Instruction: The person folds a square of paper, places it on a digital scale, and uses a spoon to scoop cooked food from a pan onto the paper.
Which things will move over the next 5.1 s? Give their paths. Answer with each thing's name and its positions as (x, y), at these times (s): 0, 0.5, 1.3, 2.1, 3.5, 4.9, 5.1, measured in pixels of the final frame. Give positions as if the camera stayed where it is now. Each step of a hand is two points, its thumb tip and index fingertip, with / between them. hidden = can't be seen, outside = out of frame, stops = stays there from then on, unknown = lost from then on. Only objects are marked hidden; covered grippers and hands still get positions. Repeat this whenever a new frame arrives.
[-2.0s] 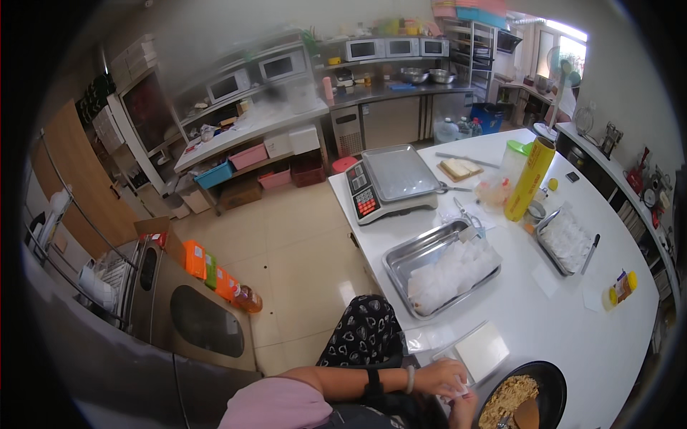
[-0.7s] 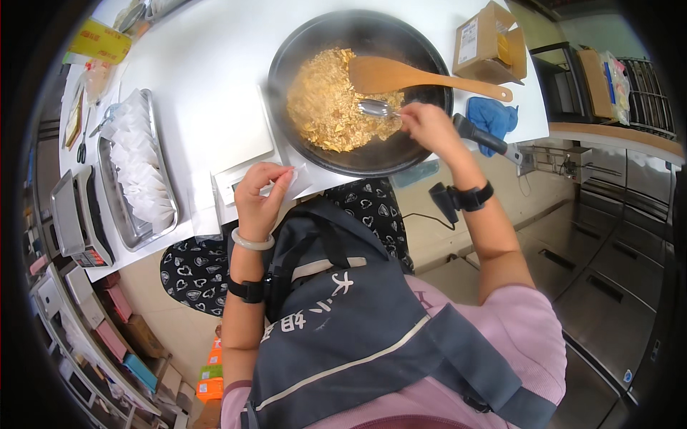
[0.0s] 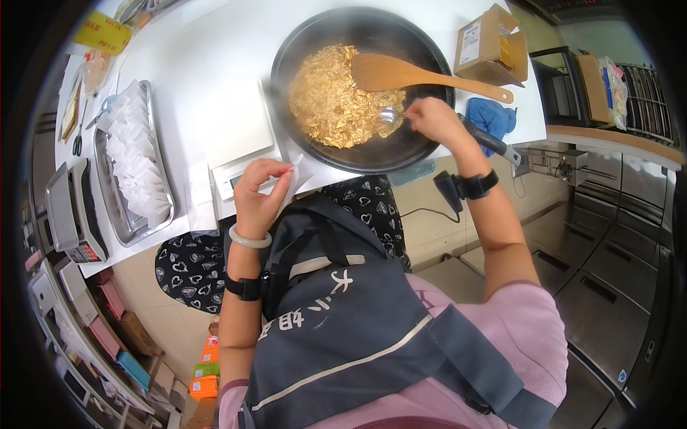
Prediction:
small metal scoop: (393, 115) (373, 109) (387, 115) (386, 99) (376, 109) (360, 118) (366, 114)
small white paper pouch: (297, 174) (294, 157) (353, 117) (286, 108) (332, 120) (226, 146) (226, 146)
left hand: (287, 171)/(288, 165) (287, 156)/(285, 152) (348, 117)/(347, 113) (271, 112)/(268, 105) (327, 119)/(324, 114) (205, 153)/(203, 149) (200, 154)/(199, 148)
right hand: (417, 115)/(412, 114) (388, 107)/(387, 110) (416, 113)/(413, 112) (412, 102)/(410, 101) (412, 111)/(410, 106) (383, 132)/(386, 135) (392, 122)/(396, 125)

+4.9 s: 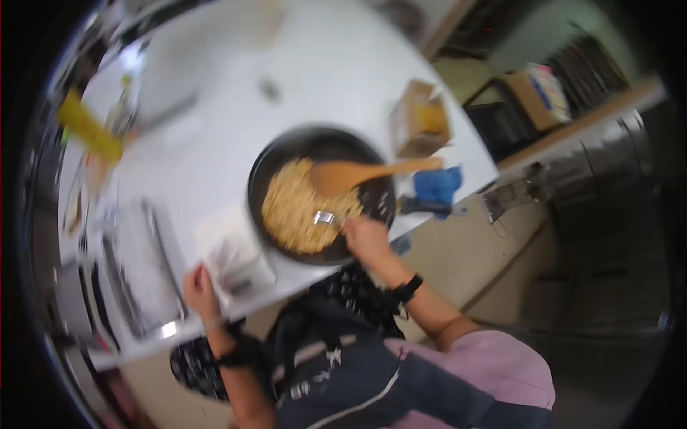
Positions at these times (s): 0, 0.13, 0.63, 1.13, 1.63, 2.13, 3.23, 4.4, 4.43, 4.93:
small metal scoop: (326, 219) (335, 213) (336, 213) (336, 207) (337, 203) (283, 261) (298, 271) (335, 211) (334, 211) (342, 212)
small white paper pouch: (228, 258) (228, 258) (215, 261) (219, 252) (205, 256) (244, 286) (257, 288) (187, 291) (174, 298) (98, 270)
left hand: (207, 261)/(204, 257) (202, 261)/(200, 256) (214, 249)/(210, 241) (236, 248)/(215, 227) (222, 247)/(211, 235) (271, 279)/(247, 250) (278, 285)/(261, 258) (204, 275)/(207, 265) (191, 277)/(194, 268) (105, 262)/(110, 269)
right hand: (349, 227)/(353, 228) (354, 216)/(359, 217) (353, 217)/(353, 214) (354, 214)/(354, 210) (357, 211)/(356, 208) (313, 259)/(306, 256) (321, 263)/(317, 265) (353, 216)/(352, 212) (354, 215)/(354, 213) (359, 215)/(361, 213)

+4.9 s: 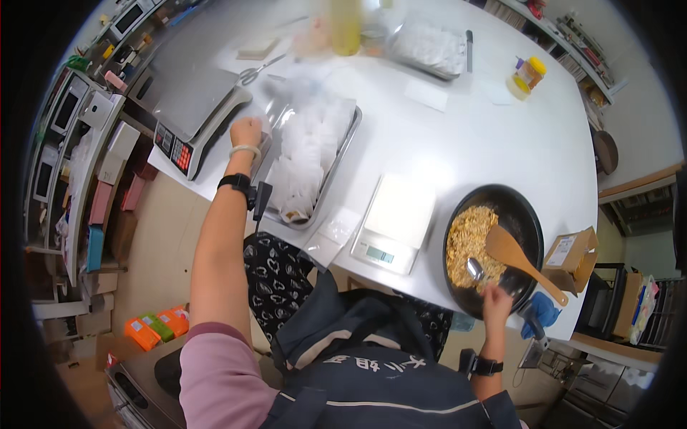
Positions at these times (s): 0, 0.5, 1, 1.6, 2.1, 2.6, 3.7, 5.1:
small white paper pouch: (255, 116) (285, 100) hidden hidden hidden hidden hidden hidden
small white paper pouch: hidden hidden hidden (343, 225) (341, 232) (343, 225) (343, 220) (361, 267)
left hand: (257, 114)/(254, 123) (293, 103)/(288, 106) (328, 245)/(330, 233) (338, 249)/(333, 225) (339, 244)/(333, 222) unknown
right hand: (488, 285)/(489, 284) (482, 293)/(484, 290) (482, 286)/(484, 285) (360, 216)/(360, 210) (352, 213)/(356, 207) (351, 208)/(356, 208) (356, 191)/(359, 192) (362, 271)/(367, 258)

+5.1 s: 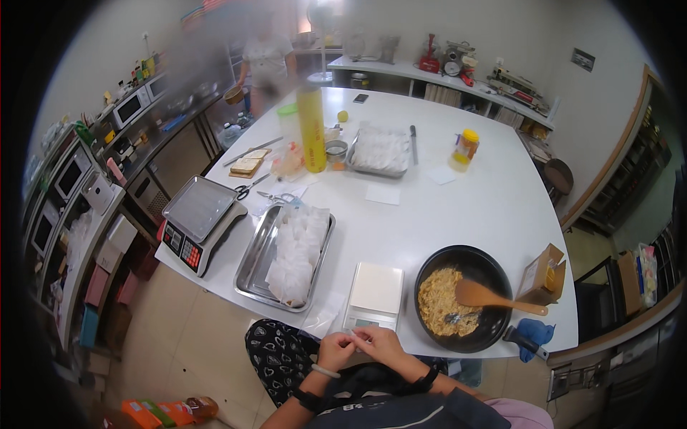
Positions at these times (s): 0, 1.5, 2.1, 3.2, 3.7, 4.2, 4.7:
small white paper pouch: (353, 336) (372, 336) (370, 336) (367, 339) (363, 335) (354, 329) (360, 329)
left hand: (355, 339)/(353, 338) (365, 341)/(360, 343) (364, 341)/(359, 343) (363, 341)/(361, 331) (351, 330)/(350, 331) (335, 328)/(337, 328) (342, 321)/(345, 323)
right hand: (354, 336)/(357, 327) outside outside (363, 333)/(366, 332) (370, 332)/(373, 337) (368, 325)/(371, 333) (374, 325)/(375, 332)

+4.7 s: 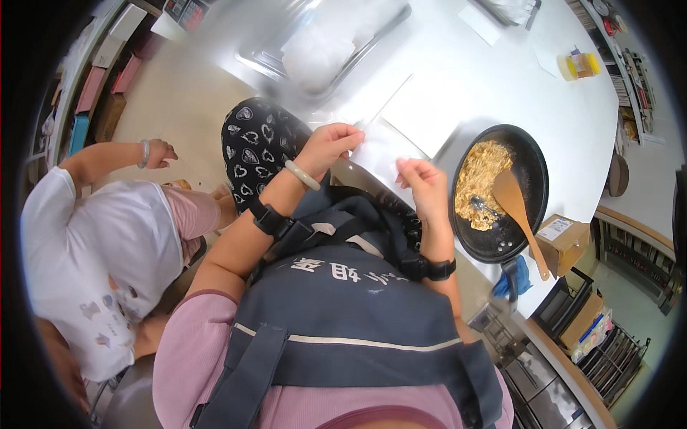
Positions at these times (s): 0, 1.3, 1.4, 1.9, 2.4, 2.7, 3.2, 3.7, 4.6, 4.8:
small metal scoop: (481, 204) (481, 204) (481, 204) (481, 204) (481, 204) (481, 204) (481, 204) (481, 204) (470, 195) (470, 199)
small white paper pouch: (379, 153) (389, 148) (388, 141) (387, 148) (388, 148) (388, 143) (399, 156) (401, 177) (403, 172) (408, 180)
left hand: (361, 132)/(364, 136) (384, 149)/(380, 149) (383, 144)/(380, 144) (389, 148)/(385, 141) (379, 150)/(378, 141) (387, 150)/(380, 150) (400, 165)/(404, 158) (391, 183)/(409, 178) (404, 166)/(412, 162) (404, 170)/(408, 167)
right hand: (399, 158)/(395, 166) (396, 146)/(392, 152) (396, 148)/(395, 154) (390, 153)/(393, 153) (395, 158)/(397, 162) (396, 157)/(403, 142) (405, 166)/(396, 157) (400, 187)/(391, 172) (487, 200)/(486, 198) (489, 205)/(487, 203)

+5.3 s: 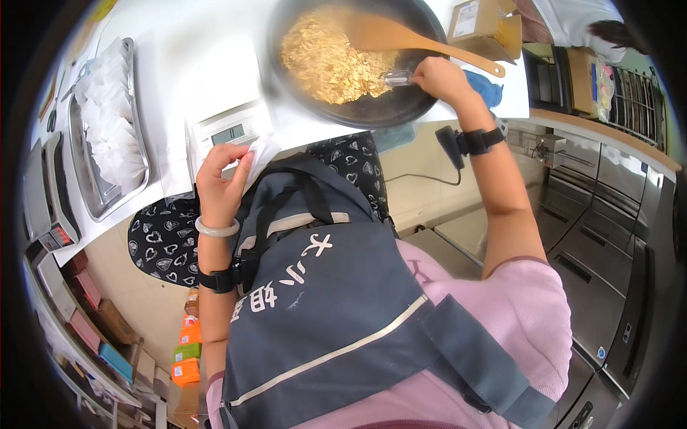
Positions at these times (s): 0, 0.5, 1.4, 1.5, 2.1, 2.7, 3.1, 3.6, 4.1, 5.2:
small metal scoop: (398, 78) (364, 77) (381, 70) (380, 70) (383, 63) (405, 65) (377, 79) (363, 82) (362, 83) (368, 80)
small white paper pouch: (259, 156) (261, 156) (345, 72) (346, 73) (356, 75) (354, 69) (258, 49) (209, 100) (209, 100) (213, 87)
left hand: (248, 153)/(245, 147) (248, 156)/(245, 151) (340, 70)/(337, 66) (342, 71)/(338, 66) (354, 74)/(350, 70) (344, 69)/(339, 66) (246, 57)/(245, 52) (181, 110)/(179, 96) (179, 99)/(176, 90) (210, 82)/(198, 74)
right hand: (413, 75)/(415, 73) (364, 69)/(369, 71) (412, 70)/(410, 72) (412, 70)/(410, 72) (405, 62)/(408, 60) (427, 73)/(431, 74) (395, 86)/(397, 86) (378, 88)/(381, 86) stops

